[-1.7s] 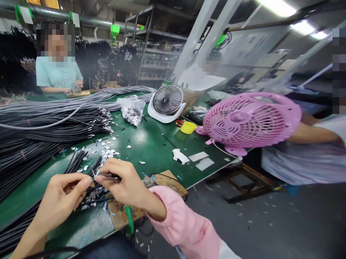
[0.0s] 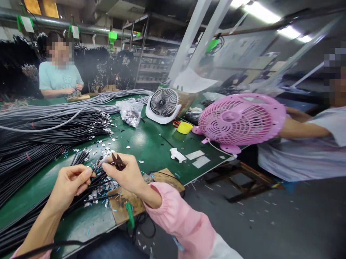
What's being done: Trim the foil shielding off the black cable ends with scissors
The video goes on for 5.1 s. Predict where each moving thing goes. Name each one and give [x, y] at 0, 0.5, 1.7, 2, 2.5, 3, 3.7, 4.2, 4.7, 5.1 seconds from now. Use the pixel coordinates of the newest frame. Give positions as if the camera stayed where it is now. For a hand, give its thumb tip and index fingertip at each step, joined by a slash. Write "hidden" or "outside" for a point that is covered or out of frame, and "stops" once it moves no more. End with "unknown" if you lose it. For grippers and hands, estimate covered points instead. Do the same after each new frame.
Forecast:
small dark scissors: [118, 163] [119, 165] [114, 165] [108, 173] [124, 157] [113, 164] [118, 166] [112, 169] stops
left hand: [99, 171]/[93, 180] [99, 172]/[93, 181] [97, 170]/[93, 179] [95, 166]/[92, 175] [78, 170]/[77, 168] [94, 156]/[92, 157] [96, 167]/[98, 171] [91, 167]/[89, 170] stops
right hand: [102, 165]/[105, 173] [103, 167]/[101, 172] [101, 167]/[101, 173] [101, 173]/[102, 182] [110, 150]/[111, 170] [103, 162]/[105, 171] [105, 167]/[114, 176] [97, 168]/[92, 172] [98, 166]/[93, 172] [98, 167]/[93, 168]

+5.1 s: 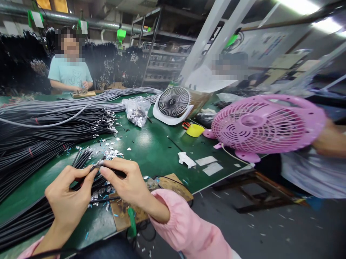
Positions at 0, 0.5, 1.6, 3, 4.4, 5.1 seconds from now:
small dark scissors: [116, 172] [120, 170] [116, 184] [118, 167] [118, 172] [119, 174]
black cable: [91, 169] [96, 174] [97, 179] [95, 170] [90, 168] [89, 173]
left hand: [93, 169]/[92, 172] [98, 172]/[98, 176] [112, 181]/[93, 199] [97, 170]/[97, 173] [92, 169]/[92, 172] [94, 167]/[82, 194]
right hand: [99, 168]/[94, 169] [103, 168]/[109, 181] [105, 179]/[98, 181] [106, 166]/[118, 177] [101, 165]/[93, 169] [102, 168]/[96, 175]

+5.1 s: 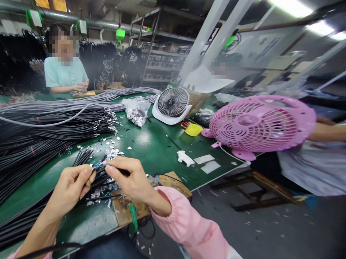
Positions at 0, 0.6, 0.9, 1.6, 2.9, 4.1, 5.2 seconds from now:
small dark scissors: [121, 171] [122, 161] [123, 154] [116, 175] [120, 168] [122, 169] [125, 171]
black cable: [92, 170] [100, 171] stops
left hand: [97, 165]/[86, 191] [100, 173]/[103, 179] [102, 171]/[99, 181] [104, 170]/[101, 183] [105, 168]/[99, 179] [100, 165]/[94, 185] [100, 170]/[97, 187]
right hand: [105, 165]/[99, 172] [101, 168]/[111, 174] [105, 166]/[115, 172] [111, 168]/[107, 177] [110, 163]/[106, 168] [109, 167]/[106, 173] [111, 164]/[110, 174]

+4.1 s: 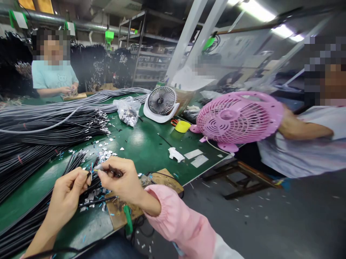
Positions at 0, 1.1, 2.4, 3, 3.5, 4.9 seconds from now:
left hand: [91, 170]/[86, 191] [92, 174]/[89, 193] [87, 175]/[97, 168] [82, 175]/[86, 175] [82, 177]/[86, 177] [88, 175]/[90, 190]
right hand: [100, 171]/[97, 177] [102, 168]/[101, 178] [94, 169]/[96, 178] [99, 167]/[90, 167] [96, 177]/[93, 192] [93, 173]/[96, 179]

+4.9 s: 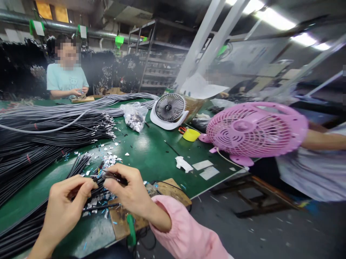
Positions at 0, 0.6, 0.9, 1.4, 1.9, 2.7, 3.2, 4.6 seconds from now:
small dark scissors: [117, 178] [119, 170] [121, 164] [117, 169] [119, 169] [120, 169] [117, 176] [127, 168]
black cable: [94, 181] [94, 184] [99, 182] [94, 177] [97, 178] [94, 175] [92, 174] [100, 170]
left hand: [94, 179]/[94, 194] [100, 182]/[95, 194] [103, 182]/[93, 191] [98, 179]/[87, 188] [102, 182]/[92, 189] [98, 179]/[90, 186] [92, 170]/[90, 179] [99, 171]/[103, 177]
right hand: [98, 177]/[101, 184] [97, 179]/[108, 186] [107, 166]/[116, 174] [101, 170]/[104, 178] [104, 173]/[105, 174] [104, 170]/[105, 176] [106, 174]/[109, 184] [108, 166]/[109, 174]

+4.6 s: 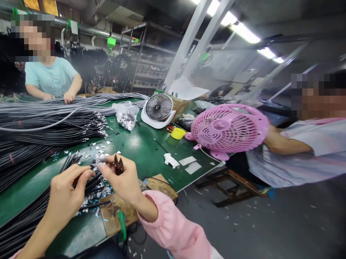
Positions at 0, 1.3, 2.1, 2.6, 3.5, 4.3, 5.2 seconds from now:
small dark scissors: [118, 165] [112, 173] [114, 169] [116, 163] [118, 166] [112, 168] [113, 173]
black cable: [91, 168] [88, 170] [94, 175] [89, 172] [91, 175] [88, 172] [88, 171]
left hand: [90, 170]/[94, 176] [86, 170]/[87, 174] [92, 173]/[94, 179] [97, 167]/[84, 187] [93, 174]/[93, 183] [85, 171]/[92, 167] [84, 173]/[89, 167]
right hand: [99, 164]/[100, 172] [98, 167]/[90, 172] [104, 170]/[108, 183] [112, 161]/[101, 158] [97, 171]/[102, 175] [95, 167]/[95, 169] [97, 168]/[90, 178]

